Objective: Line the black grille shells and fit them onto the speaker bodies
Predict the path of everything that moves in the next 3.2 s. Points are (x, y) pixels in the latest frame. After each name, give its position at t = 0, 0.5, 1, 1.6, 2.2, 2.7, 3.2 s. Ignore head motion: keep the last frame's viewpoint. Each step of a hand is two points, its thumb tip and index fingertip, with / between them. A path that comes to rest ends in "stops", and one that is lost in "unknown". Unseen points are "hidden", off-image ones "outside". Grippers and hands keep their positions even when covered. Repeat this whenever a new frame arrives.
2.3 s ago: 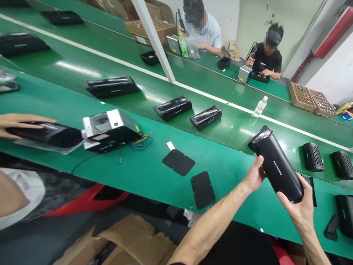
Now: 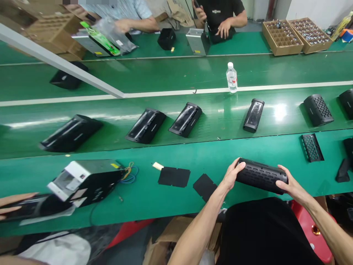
black speaker body: (261, 177) hidden hidden hidden (290, 112) stops
lined black grille shell: (261, 175) hidden hidden hidden (291, 109) stops
black perforated grille shell: (312, 147) (312, 147) (312, 147) (312, 147) (312, 147) (309, 146) (256, 167)
black fabric liner sheet: (205, 188) (205, 188) (205, 188) (213, 188) (241, 169) (209, 158) (209, 158)
black fabric liner sheet: hidden hidden hidden hidden (220, 175) (202, 167) hidden
left hand: (245, 163)/(244, 157) (211, 165)/(210, 169) (200, 198)/(201, 198) (206, 193)/(214, 193) (213, 170)/(214, 175) (197, 157)/(193, 157) (242, 161)/(240, 166)

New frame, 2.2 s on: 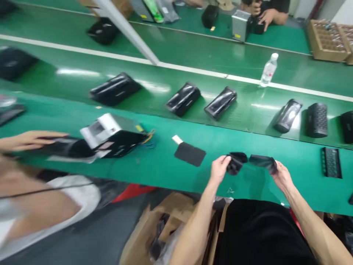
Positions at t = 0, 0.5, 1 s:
black perforated grille shell: (332, 162) (330, 159) (271, 165)
black fabric liner sheet: (263, 162) (233, 143) (233, 143)
black fabric liner sheet: (236, 163) (216, 151) hidden
left hand: (232, 156)/(230, 161) (214, 140)/(210, 139) (257, 156)/(253, 160)
right hand: (273, 160)/(272, 165) (325, 162)/(327, 166) (276, 177)/(275, 174)

